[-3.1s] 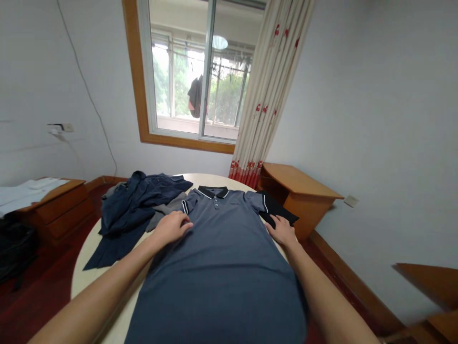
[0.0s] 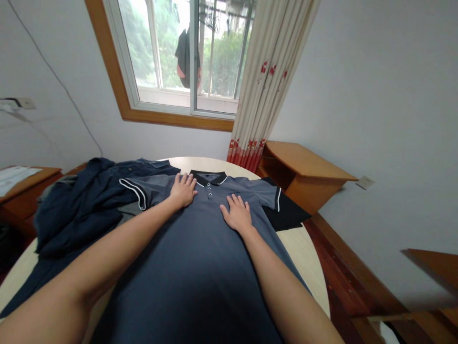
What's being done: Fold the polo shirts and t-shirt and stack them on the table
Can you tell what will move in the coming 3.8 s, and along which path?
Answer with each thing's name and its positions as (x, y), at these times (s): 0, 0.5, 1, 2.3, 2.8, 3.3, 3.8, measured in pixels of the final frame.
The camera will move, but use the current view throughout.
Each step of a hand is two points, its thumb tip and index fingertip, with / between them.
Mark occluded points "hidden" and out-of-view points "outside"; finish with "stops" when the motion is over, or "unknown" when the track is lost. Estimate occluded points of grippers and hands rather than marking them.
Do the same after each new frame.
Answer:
left hand: (200, 192)/(197, 182) (192, 220)/(189, 205) (187, 223)/(183, 207) (183, 225)/(181, 210) (175, 229)/(176, 216) (147, 192)/(138, 183) (161, 182)/(164, 174)
right hand: (221, 205)/(227, 197) (224, 207)/(231, 197) (221, 193)/(227, 189) (231, 226)/(237, 214) (218, 219)/(221, 208) (210, 220)/(210, 213) (210, 221)/(210, 213)

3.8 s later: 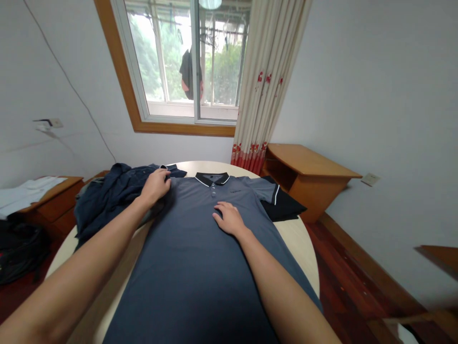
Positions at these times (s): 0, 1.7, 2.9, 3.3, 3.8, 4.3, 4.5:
left hand: (172, 181)/(173, 175) (185, 179)/(178, 180) (191, 190)/(184, 184) (195, 204)/(190, 195) (182, 217)/(181, 205) (182, 218)/(182, 206) (177, 212)/(175, 204)

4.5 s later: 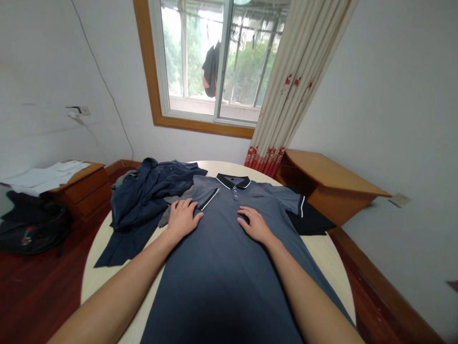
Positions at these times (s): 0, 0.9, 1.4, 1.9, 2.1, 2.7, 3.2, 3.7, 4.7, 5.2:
left hand: (202, 212)/(199, 203) (209, 218)/(207, 208) (208, 217)/(208, 209) (208, 217)/(208, 208) (208, 217)/(208, 208) (209, 218)/(209, 209) (209, 218)/(209, 209) (209, 217)/(209, 209) (196, 206)/(193, 199) (188, 216)/(179, 222)

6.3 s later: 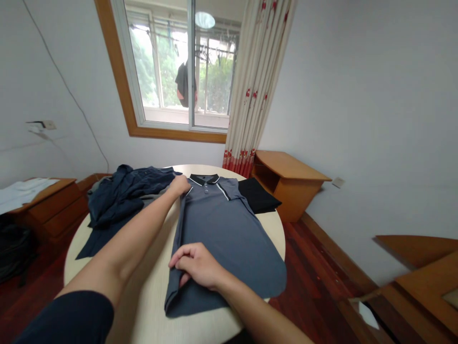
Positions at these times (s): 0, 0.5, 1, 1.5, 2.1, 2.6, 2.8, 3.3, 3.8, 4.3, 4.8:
blue-gray polo shirt with black collar: (215, 232) (218, 231) (218, 230) (209, 215) (209, 215) (209, 215) (209, 215) (209, 215) (208, 221) (210, 223) (206, 226)
left hand: (190, 189)/(188, 185) (195, 189)/(195, 187) (193, 183)/(191, 181) (201, 194)/(197, 188) (197, 186)/(194, 182) (197, 214)/(196, 204) (191, 238)/(192, 222) (175, 286)/(178, 278) (174, 282)/(168, 286) (206, 238)/(195, 239) (196, 257)/(190, 250)
right hand: (173, 265)/(169, 267) (204, 275)/(202, 270) (213, 287)/(201, 274) (220, 228)/(219, 216) (208, 209)/(212, 200) (209, 210)/(212, 202) (211, 212)/(213, 206) (222, 223)/(222, 218) (219, 232)/(220, 223) (251, 239)/(255, 227) (231, 235)/(228, 221)

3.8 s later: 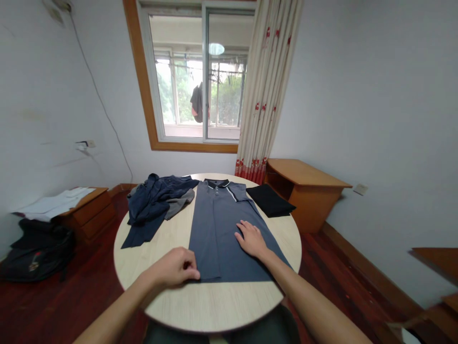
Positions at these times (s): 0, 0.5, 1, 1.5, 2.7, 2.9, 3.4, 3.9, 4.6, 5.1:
blue-gray polo shirt with black collar: (225, 223) (226, 227) (224, 228) (218, 230) (221, 228) (221, 228) (218, 227) (219, 226) (221, 218) (221, 218)
left hand: (201, 269)/(196, 273) (225, 236)/(215, 237) (217, 252)/(212, 246) (225, 242)/(223, 244) (230, 265)/(231, 262) (234, 265)/(235, 262) (235, 254)/(240, 254) (232, 258)/(236, 264) (217, 236)/(215, 221) (227, 249)/(239, 247)
right hand: (237, 232)/(237, 224) (268, 240)/(271, 229) (249, 233)/(245, 221) (228, 264)/(230, 259) (238, 189)/(238, 188) (244, 193)/(242, 189) (239, 189)/(237, 189) (227, 193)/(228, 189) (228, 184)/(231, 182) (237, 204)/(236, 200)

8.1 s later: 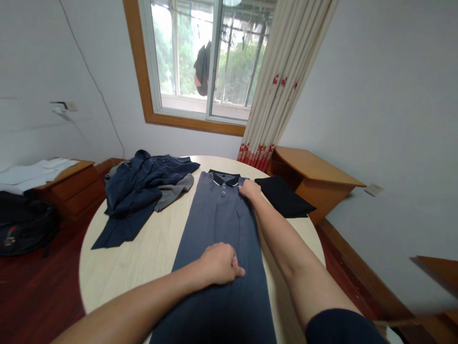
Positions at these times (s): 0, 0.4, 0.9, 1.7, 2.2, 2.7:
blue-gray polo shirt with black collar: (221, 237) (220, 235) (222, 233) (223, 220) stops
left hand: (243, 274)/(236, 275) (244, 270)/(237, 275) (239, 274)/(230, 272) (238, 262)/(238, 237) (233, 243)/(233, 228) (220, 234)/(221, 224)
right hand: (239, 187)/(244, 186) (244, 177)/(244, 181) (234, 182)/(237, 180) (232, 174)/(237, 172) (229, 217)/(231, 206) (217, 304)/(216, 264)

